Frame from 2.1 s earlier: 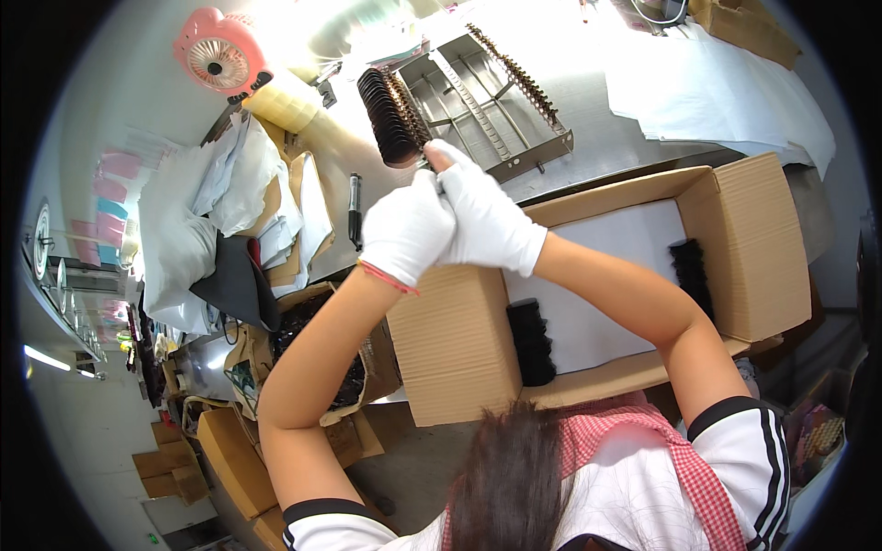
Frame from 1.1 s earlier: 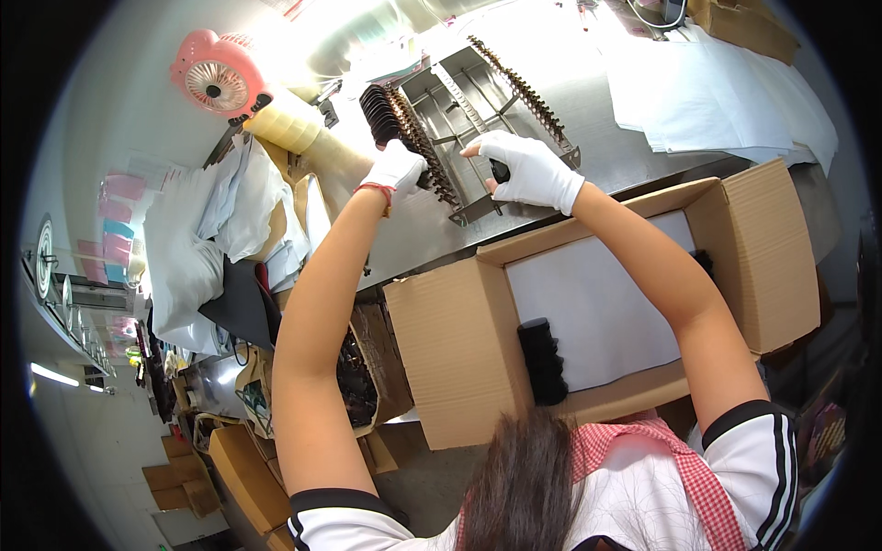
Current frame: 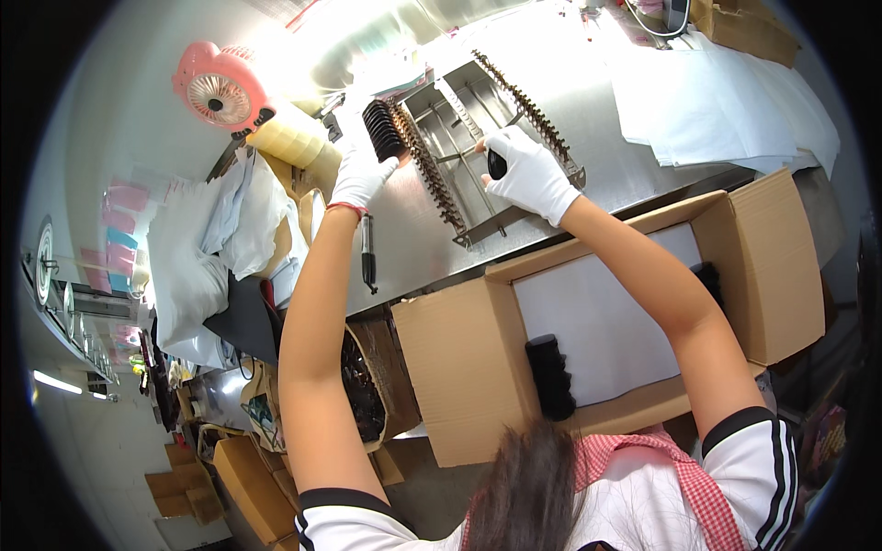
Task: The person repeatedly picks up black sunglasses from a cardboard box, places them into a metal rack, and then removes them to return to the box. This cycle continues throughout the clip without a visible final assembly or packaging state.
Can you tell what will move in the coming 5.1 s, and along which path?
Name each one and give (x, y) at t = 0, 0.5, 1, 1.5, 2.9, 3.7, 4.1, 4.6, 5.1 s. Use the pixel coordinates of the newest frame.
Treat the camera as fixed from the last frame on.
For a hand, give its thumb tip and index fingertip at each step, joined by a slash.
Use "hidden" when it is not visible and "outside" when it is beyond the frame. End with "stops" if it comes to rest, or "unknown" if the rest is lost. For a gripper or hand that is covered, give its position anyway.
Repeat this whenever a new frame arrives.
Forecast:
metal lens rack: (480, 146) (480, 146) (480, 146) (480, 146) (480, 146) (480, 146) (484, 142) (411, 200) (295, 336)
stack of dark lenses: (496, 164) (504, 166) (472, 182) (489, 161) (553, 285) (537, 341) (531, 352) stops
left hand: (399, 157)/(373, 123) (402, 142)/(395, 150) (430, 174)/(424, 167) (389, 144)/(363, 115) (543, 239)/(538, 235) (553, 330)/(544, 326) (574, 292)/(569, 288) (381, 249)/(286, 219) (295, 363)/(252, 332)
right hand: (484, 178)/(479, 152) (498, 184)/(486, 166) (448, 212)/(449, 151) (483, 180)/(472, 145) (526, 302)/(536, 236) (578, 228)/(572, 215) (508, 217)/(510, 191) (516, 99)/(496, 160) (412, 290)/(425, 294)

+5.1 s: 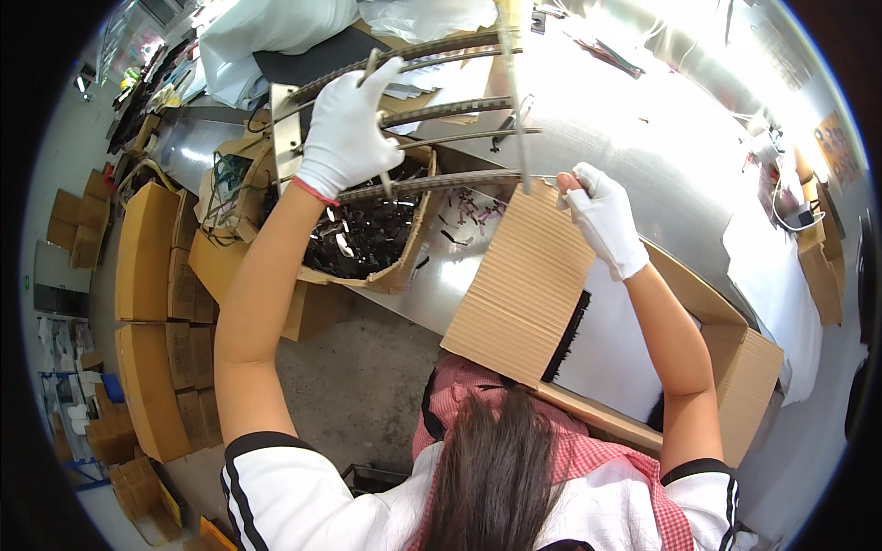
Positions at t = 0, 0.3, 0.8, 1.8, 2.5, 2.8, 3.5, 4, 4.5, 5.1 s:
metal lens rack: (407, 113) (338, 147) (360, 153) (312, 144) (325, 188) (348, 188) (614, 238) (694, 454) outside hidden
left hand: (388, 133)/(397, 65) (318, 165)/(324, 99) (335, 161)/(335, 99) (285, 159)/(280, 104) (301, 204)/(310, 143) (305, 198)/(320, 135) (599, 248)/(679, 195) (656, 466)/(712, 495) (584, 405)/(629, 419) (587, 412)/(639, 424)
right hand: (572, 178)/(570, 191) (557, 151)/(550, 170) (484, 153)/(479, 160) (670, 83)/(661, 89) (637, 95)/(615, 76) (832, 227)/(823, 224) (783, 375)/(778, 372) (640, 483)/(684, 476) outside unknown

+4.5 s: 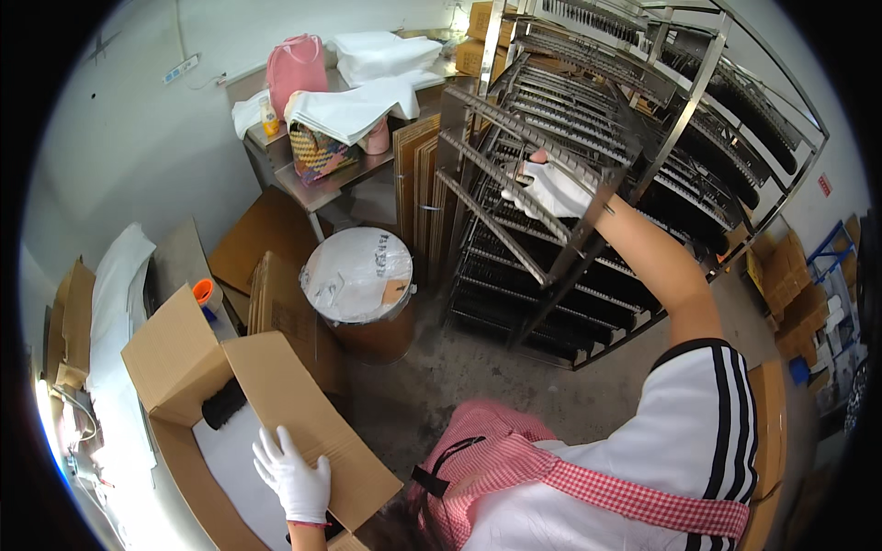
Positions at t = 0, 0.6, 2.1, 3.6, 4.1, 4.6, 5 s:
metal lens rack: (531, 186) (588, 34) hidden hidden hidden hidden hidden
metal rack with rows of dark lenses: hidden hidden (509, 287) hidden outside stops
stack of dark lenses: hidden hidden hidden hidden (168, 518) (172, 520) (185, 526)
left hand: (320, 463)/(278, 431) (317, 464)/(268, 434) (297, 460)/(250, 443) unknown
right hand: (522, 168)/(504, 169) (616, 38)/(610, 13) (517, 262)/(520, 264) unknown

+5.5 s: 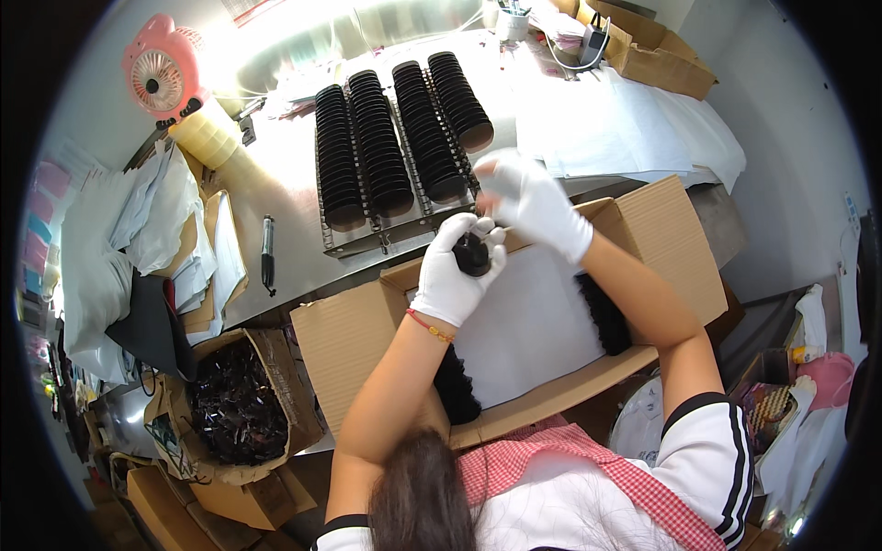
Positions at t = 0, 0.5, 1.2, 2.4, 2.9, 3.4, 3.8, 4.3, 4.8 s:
stack of dark lenses: (471, 253) (455, 215) (456, 213) (462, 222) (459, 219) (465, 222) (449, 220) (456, 225) (458, 213)
left hand: (461, 213)/(471, 216) (462, 214)/(467, 204) (464, 215)/(469, 203) (464, 226)/(466, 208) (461, 225)/(465, 204) (433, 191)/(446, 186) (468, 213)/(465, 212) (464, 228)/(473, 212) (465, 221)/(474, 205)
right hand: (476, 204)/(474, 167) (468, 151)/(451, 117) (468, 138)/(451, 118) (449, 117)/(438, 90) (448, 110)/(437, 91) (466, 222)/(447, 193) (426, 89)/(436, 61) (425, 92)/(418, 68) (427, 90)/(429, 89)

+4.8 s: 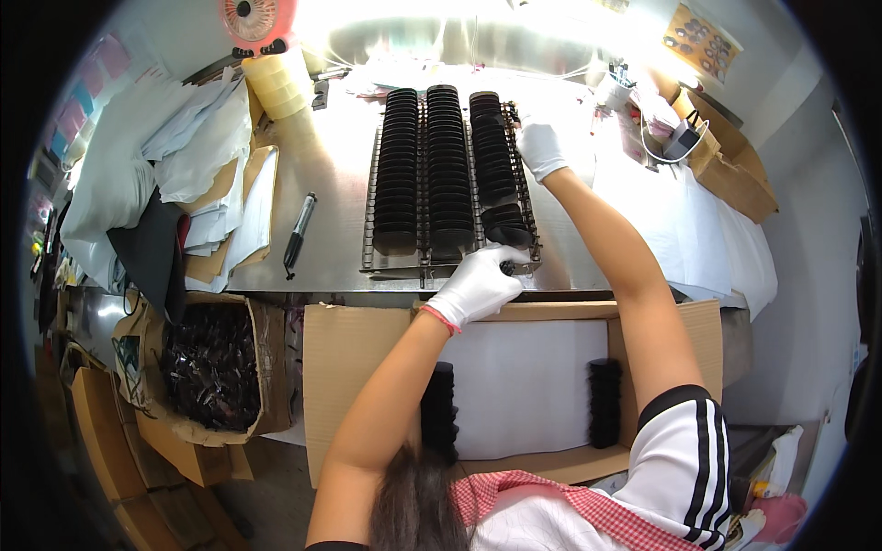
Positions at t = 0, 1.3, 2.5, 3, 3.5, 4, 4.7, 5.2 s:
metal rack with rows of dark lenses: (452, 182) (452, 182) (457, 181) (463, 165) (447, 189) (461, 200) (451, 187) (455, 182)
stack of dark lenses: (507, 267) (574, 335) hidden hidden (606, 354) (606, 368) (602, 366) (598, 366)
stack of dark lenses: (451, 227) (451, 227) (451, 227) (465, 156) (445, 214) (445, 214) (447, 214) (435, 232)
left hand: (515, 283)/(528, 267) (546, 292)/(554, 281) (385, 252)/(377, 248) (383, 217)/(373, 213) (374, 259)/(369, 253) (433, 289)/(436, 268) (424, 284)/(413, 265) (428, 283)/(417, 266)
right hand: (516, 128)/(518, 127) (552, 352)/(575, 308) (495, 331)/(481, 318) (453, 262)/(449, 253) (604, 337)/(599, 338) (591, 357)/(603, 359) (443, 239)/(441, 189) (438, 239)/(433, 196)

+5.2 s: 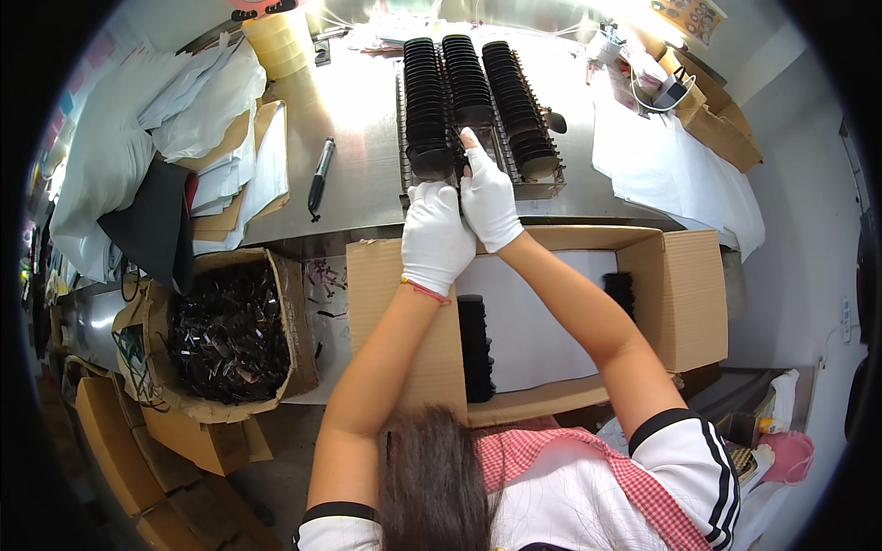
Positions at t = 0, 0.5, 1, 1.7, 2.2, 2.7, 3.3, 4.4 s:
stack of dark lenses: (466, 163) (473, 214) (491, 201) (509, 187) (513, 207) (486, 185) (512, 196) (512, 183)
left hand: (459, 212)/(450, 195) (450, 170)/(481, 166) (512, 195)/(504, 179) (517, 188)/(509, 171) (483, 163)/(499, 167) (485, 157)/(468, 150) (516, 199)/(506, 185) (490, 148)/(494, 146)
right hand: (465, 171)/(462, 130) (477, 222)/(461, 176) (470, 126)/(475, 94) (480, 115)/(455, 96) (495, 165)/(491, 109) (499, 128)/(507, 124) (459, 95)/(463, 67) (511, 145)/(499, 122)

